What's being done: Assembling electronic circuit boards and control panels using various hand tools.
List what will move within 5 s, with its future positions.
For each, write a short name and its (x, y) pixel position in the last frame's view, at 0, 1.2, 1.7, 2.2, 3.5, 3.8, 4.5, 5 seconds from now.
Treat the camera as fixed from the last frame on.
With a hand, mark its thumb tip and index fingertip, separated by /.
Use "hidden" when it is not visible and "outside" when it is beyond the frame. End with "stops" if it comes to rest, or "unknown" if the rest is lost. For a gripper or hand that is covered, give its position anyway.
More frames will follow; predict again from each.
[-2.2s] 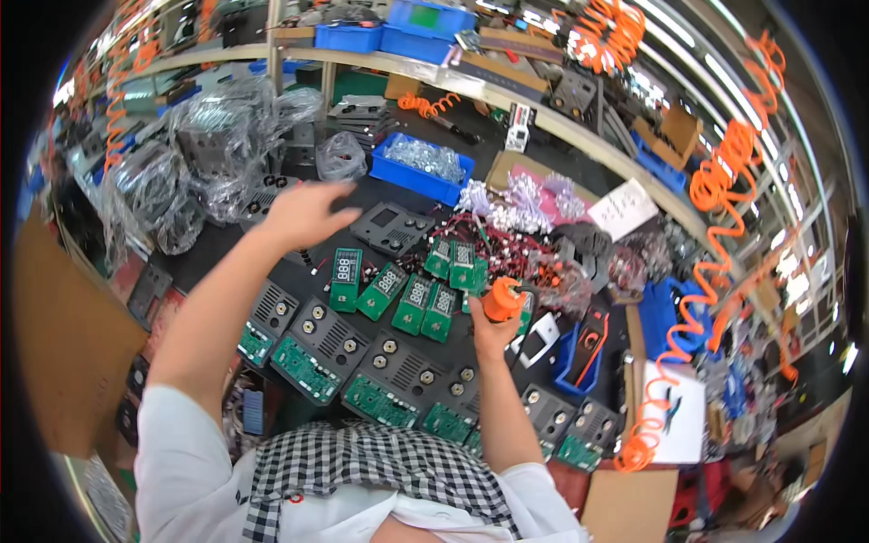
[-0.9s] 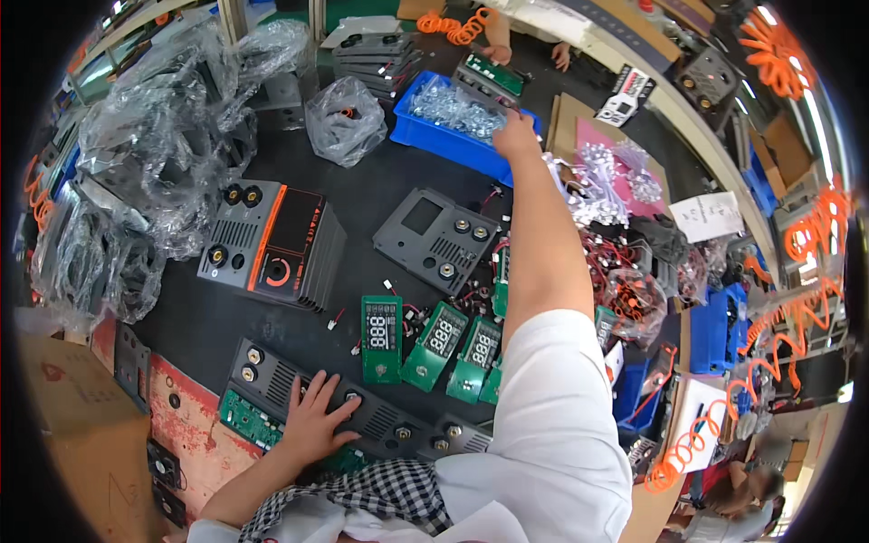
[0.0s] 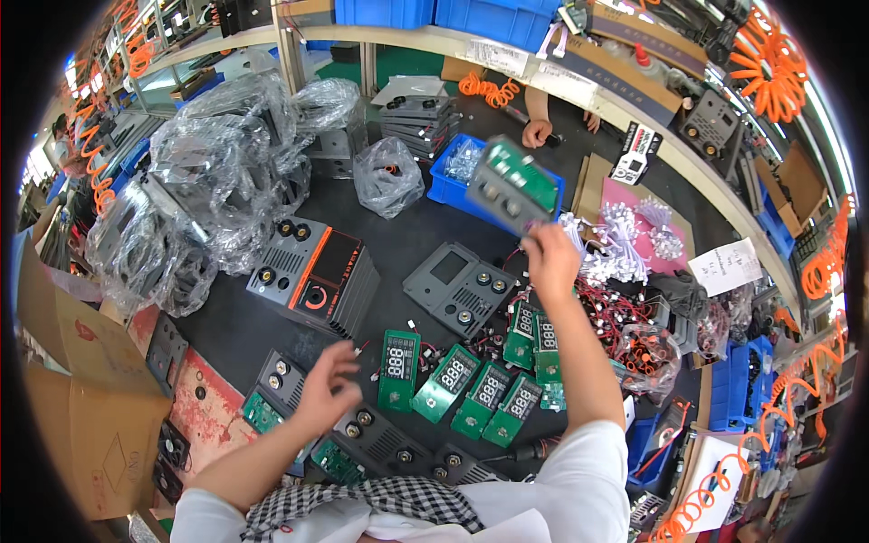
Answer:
control panel with red dials and green circuit board: (516, 186) (207, 351) (220, 355) (233, 344) (381, 390) (381, 391) (392, 393) (401, 389)
silver open-ended wrench: hidden hidden outside (391, 479) (465, 419) (470, 423) (466, 431) (474, 429)
left hand: (365, 399)/(354, 349) (215, 383)/(212, 367) (217, 392)/(220, 377) (233, 379)/(238, 358) (353, 359)/(371, 370) (353, 360)/(371, 372) (371, 361)/(387, 374) (381, 354)/(396, 370)
right hand: (529, 243)/(534, 235) (378, 8)/outside outside (433, 416)/(404, 414) (453, 426)/(433, 419) (456, 432)/(440, 423) (449, 436)/(435, 426) (465, 437)/(446, 427)

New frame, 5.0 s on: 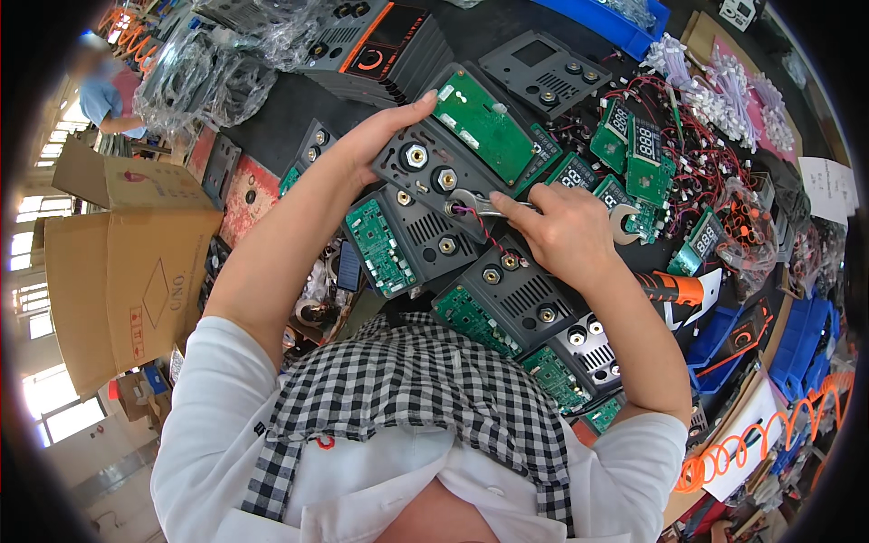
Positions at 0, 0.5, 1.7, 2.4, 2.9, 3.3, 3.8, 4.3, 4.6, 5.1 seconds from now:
control panel with red dials and green circuit board: (458, 145) (462, 141) (455, 145) (530, 89) (530, 160) (477, 123) (440, 90) (443, 89) (423, 93) (428, 86)
silver open-ended wrench: (543, 214) (541, 224) (533, 231) (592, 178) (601, 211) (546, 205) (467, 200) (533, 160) (526, 154) (543, 162)
left hand: (434, 93)/(455, 125) (447, 90)/(462, 123) (443, 93)/(457, 126) (515, 149)/(516, 86) (446, 94)/(458, 101) (425, 113)/(434, 104) (393, 115)/(394, 104) (445, 135)/(434, 101) (429, 132)/(415, 97) (400, 125)/(431, 113)
right hand: (530, 225)/(508, 203) (516, 228)/(503, 201) (509, 233)/(499, 209) (588, 165)/(577, 132) (610, 163)/(590, 172) (598, 130)/(592, 122) (469, 212)/(475, 149) (505, 128)/(508, 120) (492, 131)/(493, 118) (527, 162)/(534, 145)

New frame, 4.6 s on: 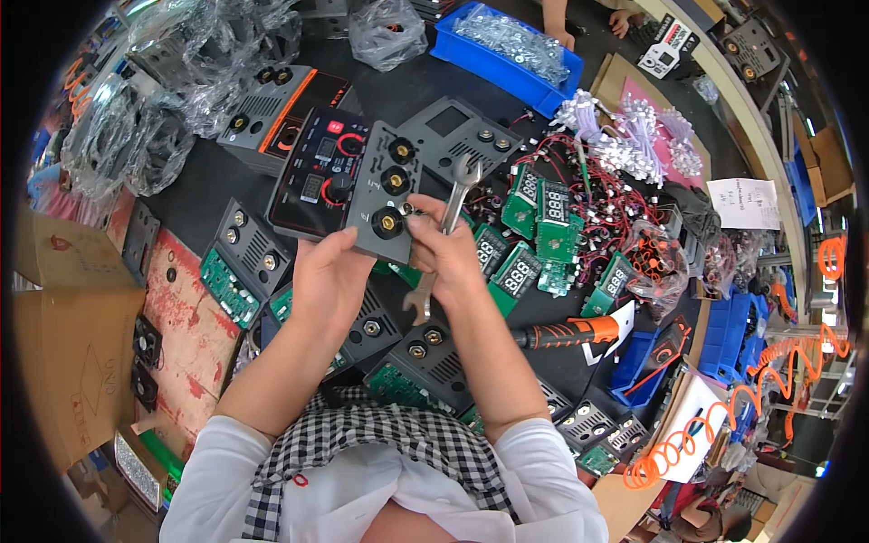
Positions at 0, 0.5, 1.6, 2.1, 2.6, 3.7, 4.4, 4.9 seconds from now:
control panel with red dials and green circuit board: (345, 185) (350, 177) (348, 153) (376, 155) (378, 177) (308, 179) (293, 180) (323, 169)
silver open-ended wrench: (443, 238) (459, 243) (510, 296) stops
blue-handled pliers: (695, 426) (695, 426) (695, 426) (691, 430) (668, 379) (394, 267) (365, 371) (417, 258)
left hand: (354, 232)/(337, 188) (324, 221)/(352, 203) (307, 175)/(319, 165) (347, 185)/(360, 172) (353, 213)/(373, 192) (280, 224)/(286, 199) (262, 217)/(289, 197) (287, 204)/(311, 187)
right hand: (411, 221)/(411, 204) (445, 247)/(451, 230) (687, 394)/(697, 400) (680, 435)/(682, 445) (662, 388)/(664, 352) (397, 228)/(405, 233) (352, 385)/(343, 360) (418, 295)/(424, 230)

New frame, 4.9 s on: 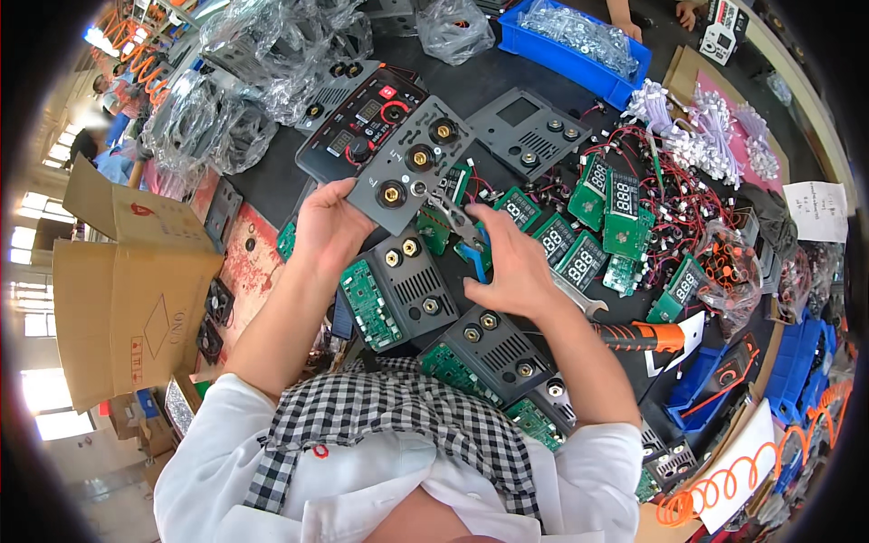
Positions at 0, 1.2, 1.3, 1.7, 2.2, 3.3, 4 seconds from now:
control panel with red dials and green circuit board: (386, 149) (399, 145) (397, 145) (398, 144) (407, 147) (398, 145) (504, 210)
blue-handled pliers: (464, 231) (459, 220) (459, 221) (462, 217) (477, 235) (471, 193) (595, 268)
left hand: (351, 179)/(376, 166) (365, 185)/(366, 155) (366, 184)/(364, 155) (362, 179)/(365, 152) (371, 183)/(376, 154) (360, 179)/(389, 166) (443, 170)/(465, 152)
right hand: (472, 274)/(481, 210) (457, 254)/(463, 224) (456, 252)/(463, 221) (458, 247)/(466, 219) (497, 260)/(459, 213) (443, 227)/(452, 162) (557, 263)/(547, 226)

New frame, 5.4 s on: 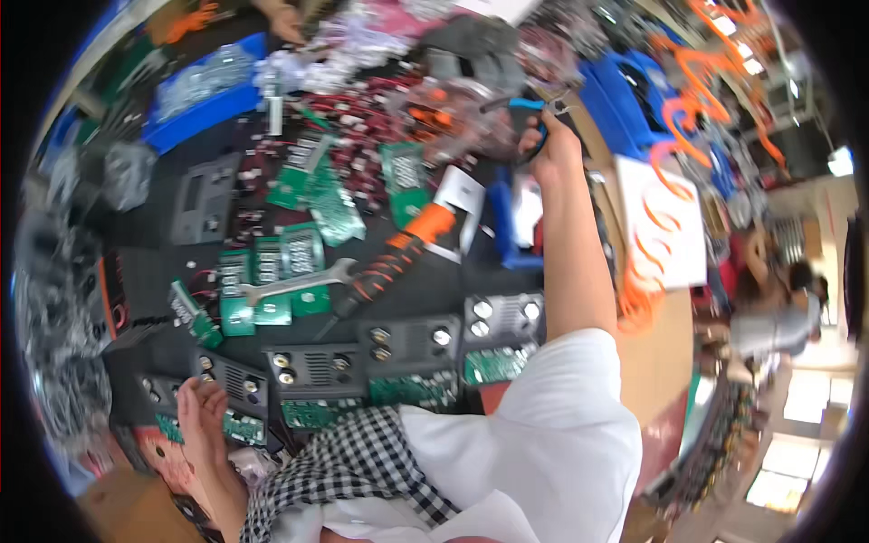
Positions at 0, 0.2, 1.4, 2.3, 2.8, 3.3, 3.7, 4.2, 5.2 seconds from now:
orange and black electric screwdriver: (396, 255) (396, 255) (396, 255) (396, 255) (396, 255) (414, 228) (530, 316) outside outside
silver open-ended wrench: (299, 282) (299, 282) (299, 282) (299, 282) (299, 282) (299, 282) (299, 282) (316, 264) hidden
blue-handled pliers: (538, 114) (607, 191) hidden (658, 211) stops
grey vented panel with green circuit board: (232, 398) (232, 398) (232, 398) (245, 390) (256, 391) (249, 387) (229, 402) stops
left hand: (189, 390)/(197, 378) (207, 375)/(216, 366) (248, 452)/(256, 446) (235, 421)/(251, 411) (244, 426)/(260, 414) (239, 435)/(250, 424) (223, 417)/(221, 410) (283, 281)/(285, 260) (77, 255)/(82, 246)
right hand: (538, 107)/(531, 115) (622, 183)/(617, 177) (143, 142)/(174, 101) (280, 435)/(248, 412) (311, 351)/(328, 313) (407, 208)/(417, 206) (554, 305)/(569, 280) (561, 541)/(607, 533) outside

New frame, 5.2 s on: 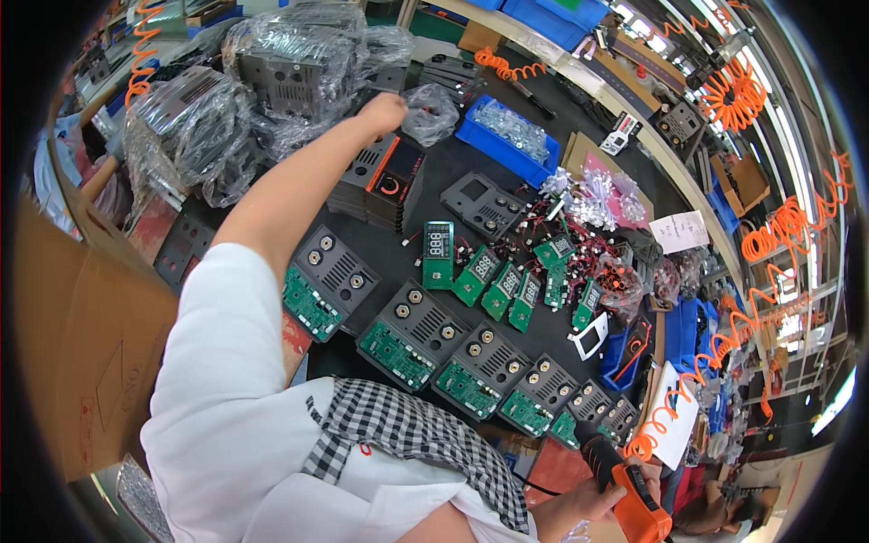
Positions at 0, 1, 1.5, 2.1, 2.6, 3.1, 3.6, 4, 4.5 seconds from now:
orange and black electric screwdriver: (622, 486) (637, 466) (634, 460) (637, 431) (695, 449) (696, 451) (652, 444) (672, 474) (672, 475)
left hand: (408, 111)/(407, 111) outside outside outside outside (223, 416)/(218, 412) (211, 518)/(200, 516) (198, 500)/(188, 495) (188, 500)/(184, 499)
right hand: (623, 485)/(656, 482) (629, 460)/(645, 462) (637, 450)/(659, 452) (636, 434)/(661, 427) (713, 502)/(739, 451) (713, 480)/(722, 460) (706, 473)/(699, 457) (689, 510)/(714, 490) (672, 495)/(705, 463)

